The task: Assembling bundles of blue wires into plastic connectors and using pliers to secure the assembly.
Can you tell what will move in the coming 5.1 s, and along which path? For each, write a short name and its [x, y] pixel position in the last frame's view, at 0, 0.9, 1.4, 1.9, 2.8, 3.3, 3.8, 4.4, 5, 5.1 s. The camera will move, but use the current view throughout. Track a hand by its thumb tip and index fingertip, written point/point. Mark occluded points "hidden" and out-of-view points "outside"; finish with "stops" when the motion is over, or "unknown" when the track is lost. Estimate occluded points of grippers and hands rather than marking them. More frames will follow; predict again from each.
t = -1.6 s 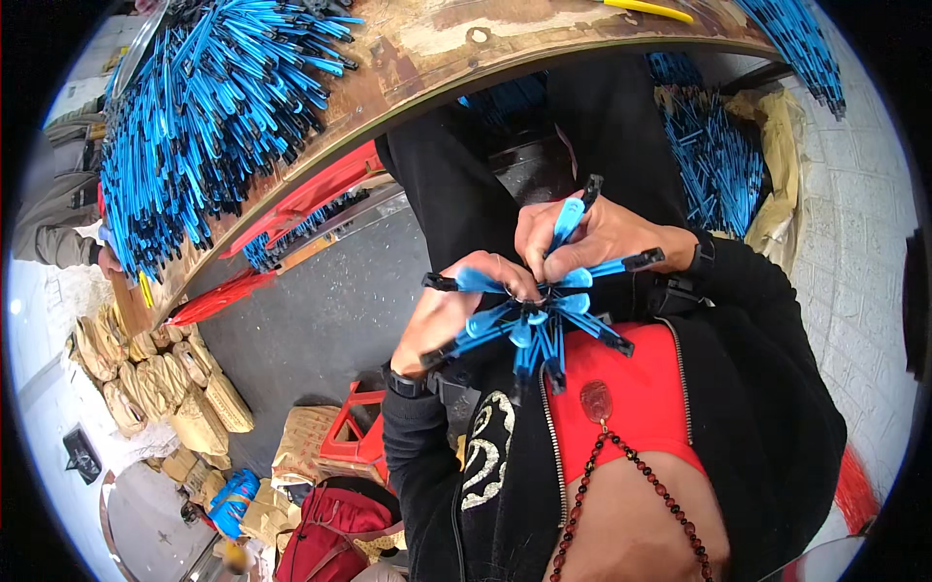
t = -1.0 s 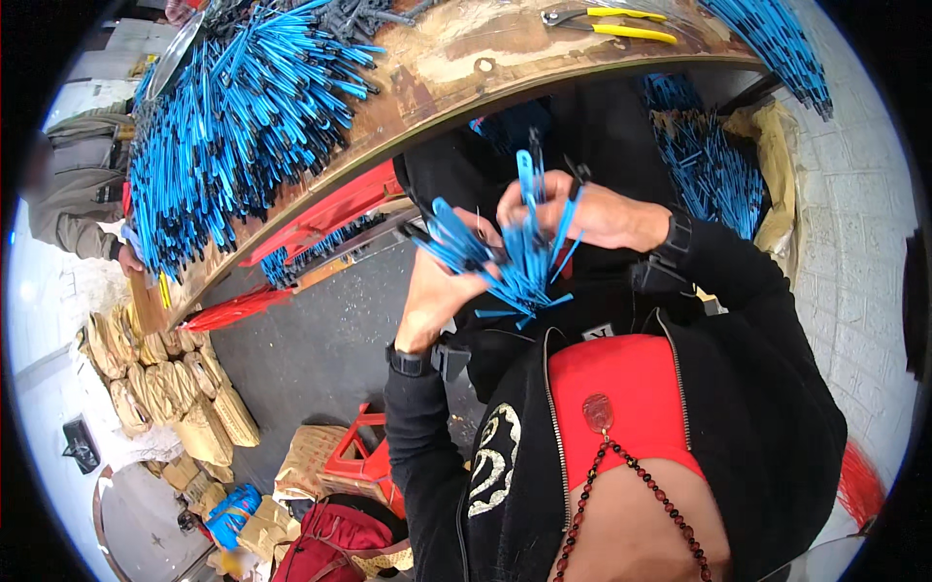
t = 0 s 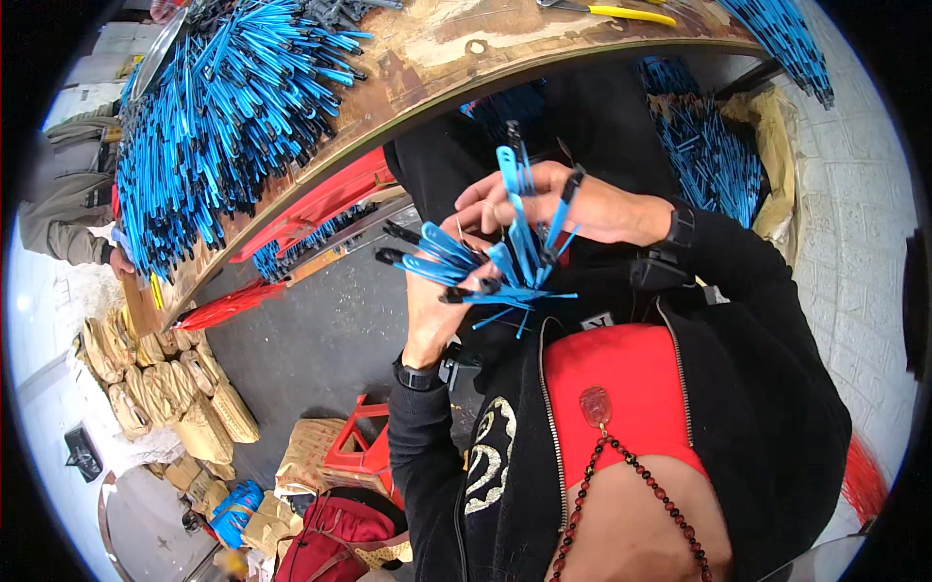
bundle of blue ribs with black tips: [502, 262] [464, 202] [496, 158] [496, 154] [503, 128] [501, 134] [505, 143] [515, 146] [509, 172] [509, 210]
left hand: [495, 267]/[483, 242] [402, 191]/[402, 178] [431, 147]/[431, 131] [425, 146]/[427, 132] [467, 116]/[471, 108] [458, 116]/[463, 106] [477, 134]/[481, 120] [498, 139]/[496, 122] [474, 172]/[479, 144] [479, 216]/[489, 174]
right hand: [504, 212]/[489, 225] [566, 228]/[570, 223] [643, 203]/[645, 214] [609, 196]/[609, 189] [613, 186]/[625, 176] [594, 220]/[605, 217] [556, 203]/[561, 213] [597, 204]/[593, 225] [594, 150]/[584, 92] [608, 144]/[578, 75]

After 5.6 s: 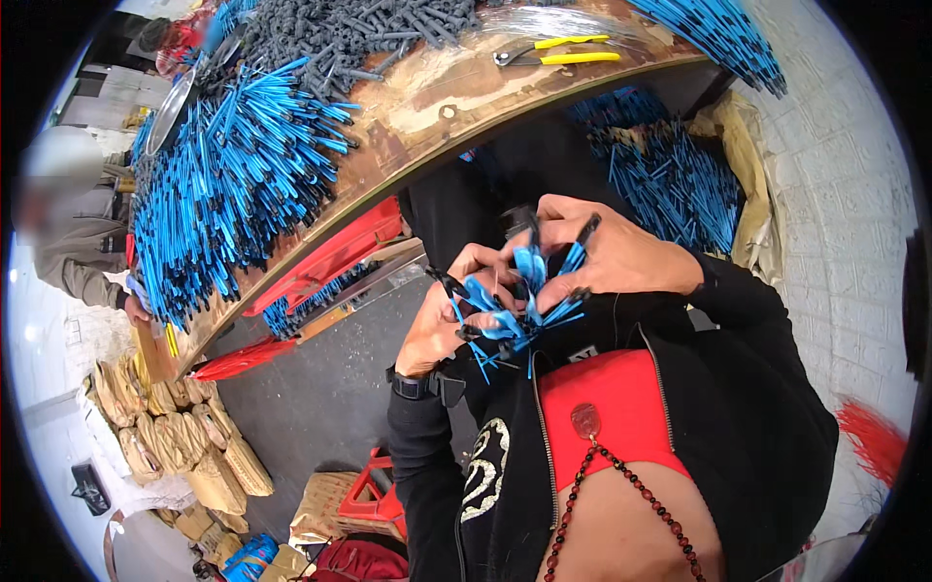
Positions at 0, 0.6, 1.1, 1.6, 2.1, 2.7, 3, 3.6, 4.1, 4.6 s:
bundle of blue ribs with black tips: [513, 298] [526, 307] [517, 312] [508, 269] [458, 297] [519, 303] [522, 309] [518, 317] [515, 324] [514, 331]
gray plastic connector: hidden hidden hidden hidden hidden [504, 264] [506, 277] [517, 296] [512, 303] [511, 308]
left hand: [504, 317]/[507, 282] [515, 330]/[512, 313] [514, 330]/[509, 312] [490, 273]/[496, 259] [443, 304]/[445, 290] [507, 320]/[506, 302] [510, 330]/[506, 313] [505, 331]/[496, 307] stops
right hand: [547, 301]/[510, 246] [533, 285]/[528, 277] [526, 280]/[519, 273] [562, 206]/[536, 209] [454, 23]/[445, 16] [506, 239]/[505, 240] [511, 263]/[511, 268] [511, 288]/[513, 286] [500, 298]/[505, 291] [500, 303]/[506, 292]

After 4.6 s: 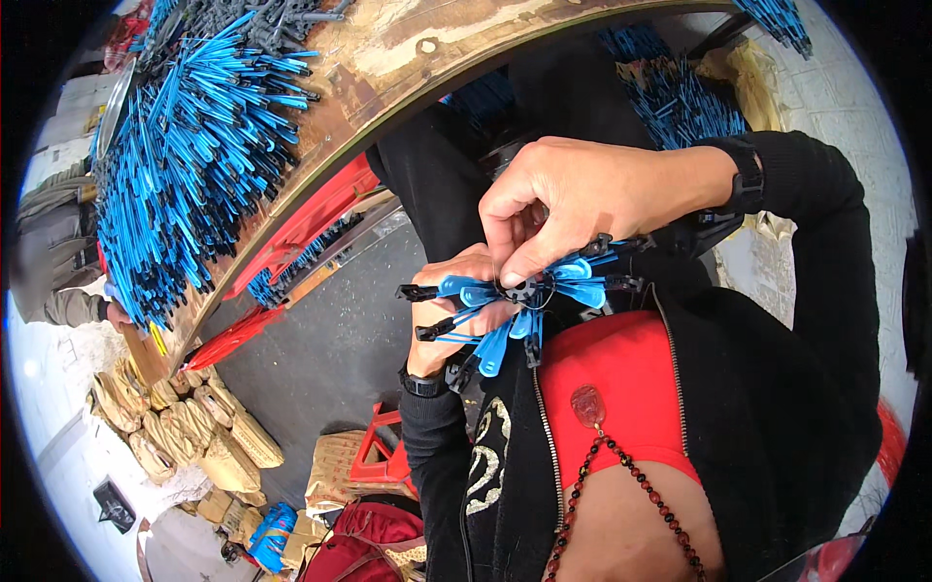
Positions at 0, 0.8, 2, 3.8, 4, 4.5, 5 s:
bundle of blue ribs with black tips: [524, 303] [530, 283] [528, 290] [485, 250] [492, 216] stops
gray plastic connector: [527, 290] [529, 272] [526, 279] [484, 231] [480, 199] [479, 205] [483, 215]
left hand: [516, 310]/[504, 283] [528, 304]/[522, 267] [463, 324]/[490, 275] [458, 245]/[430, 215] [468, 273]/[436, 257] [496, 239]/[460, 215] [511, 231]/[473, 215]
right hand: [515, 287]/[519, 269] [568, 308]/[518, 260] [546, 305]/[522, 272] [522, 287]/[459, 230] [482, 220]/[467, 160] [484, 230]/[472, 166] [540, 283]/[477, 155]

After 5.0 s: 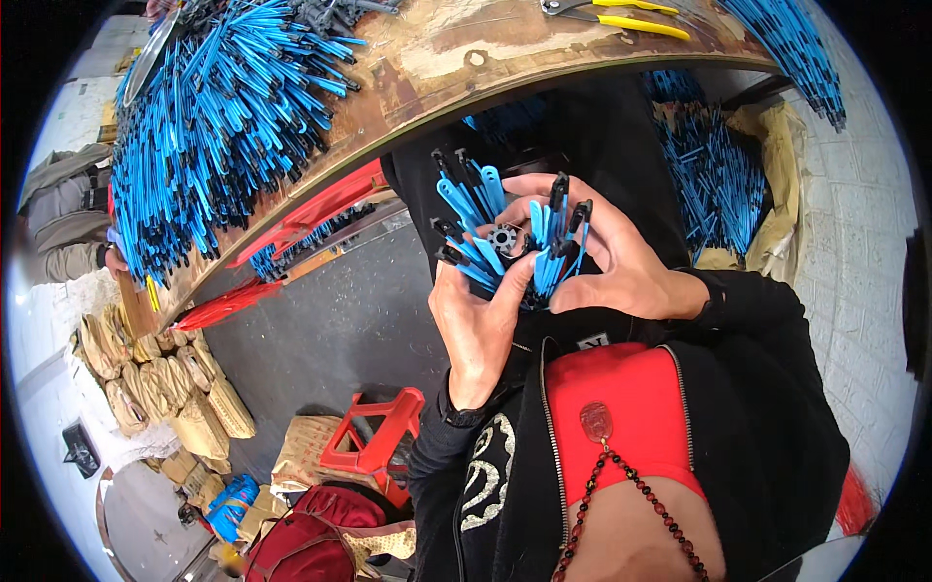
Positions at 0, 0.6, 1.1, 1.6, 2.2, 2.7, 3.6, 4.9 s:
bundle of blue ribs with black tips: [513, 240] [525, 247] [509, 285] [512, 295] [511, 231] [484, 258] [496, 299] [475, 284]
gray plastic connector: [504, 239] [520, 248] [503, 278] [508, 290] [497, 225] [468, 247] [491, 297] [470, 279]
yellow-handled pliers: [612, 15] [612, 15] [612, 15] [612, 15] outside [667, 1] [558, 280] [550, 273]
left hand: [527, 256]/[492, 234] [533, 270]/[509, 253] [521, 305]/[512, 275] [528, 295]/[519, 273] [518, 235]/[491, 208] [514, 240]/[493, 221] [540, 316]/[502, 271] [516, 307]/[473, 248]
right hand: [551, 317]/[509, 180] [628, 252]/[534, 173] [544, 270]/[526, 260] [541, 286]/[548, 277] [629, 51]/[627, 23] [654, 21]/[630, 35] [606, 289]/[572, 245] [591, 297]/[572, 254]

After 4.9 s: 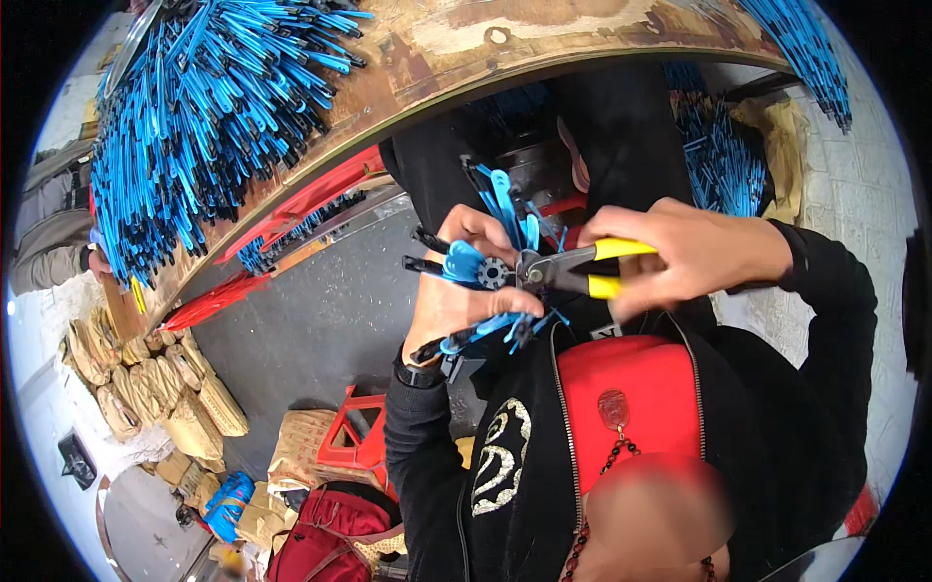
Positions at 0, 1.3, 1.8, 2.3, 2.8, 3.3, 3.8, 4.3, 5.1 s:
bundle of blue ribs with black tips: [495, 276] [507, 309] [501, 299] [395, 242] hidden hidden [819, 59] stops
gray plastic connector: [492, 272] [501, 301] [497, 289] hidden hidden hidden hidden hidden hidden
yellow-handled pliers: [585, 268] [598, 302] [591, 279] [597, 36] [656, 24] stops
left hand: [542, 302]/[494, 238] [545, 343]/[514, 297] [544, 326]/[513, 288] [441, 156]/[402, 122] unknown
right hand: [621, 292]/[602, 246] [600, 309]/[636, 348] [601, 303]/[636, 307] [583, 70]/[597, 41] [851, 112]/[810, 75] [804, 90]/[814, 76] [822, 174]/[826, 168] [705, 196]/[707, 189] [838, 209]/[837, 202]

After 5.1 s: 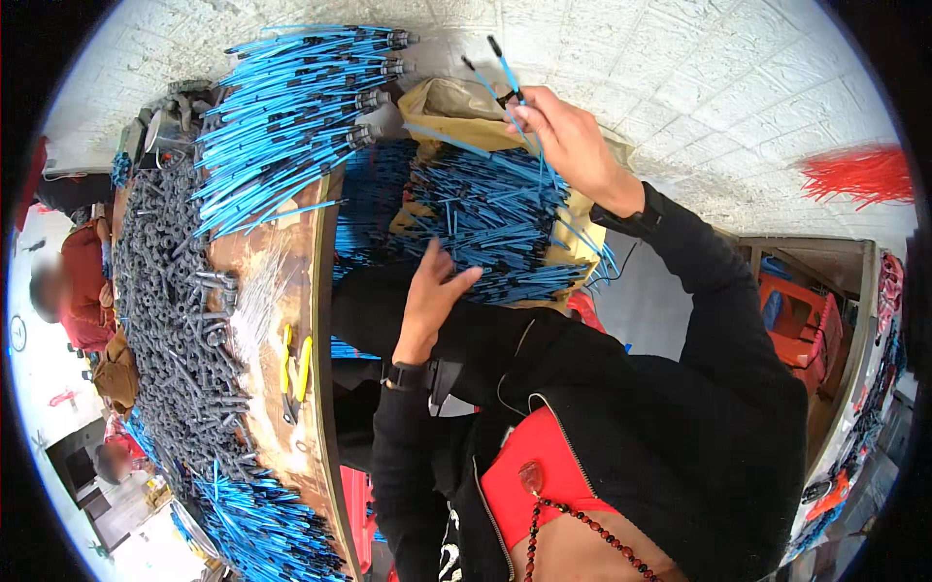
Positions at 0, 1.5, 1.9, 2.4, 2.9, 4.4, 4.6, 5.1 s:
small bunch of blue ribs: [513, 99] [437, 200] [467, 190] [495, 177] [475, 186] [389, 257] [443, 243] [437, 258]
small bunch of blue ribs: hidden hidden [553, 273] [582, 195] [573, 199] [633, 206] [578, 207] [511, 225]
left hand: [465, 266]/[444, 243] [391, 183]/[390, 193] [433, 169]/[426, 181] [474, 151]/[462, 148] [466, 153]/[466, 150] [362, 241]/[366, 224] [429, 223]/[432, 209] [411, 260]/[427, 226]
right hand: [520, 113]/[514, 102] [546, 267]/[536, 254] [564, 256]/[553, 245] [595, 235]/[594, 217] [589, 223]/[580, 204] [638, 195]/[612, 195] [599, 207]/[564, 209] [529, 232]/[492, 251]

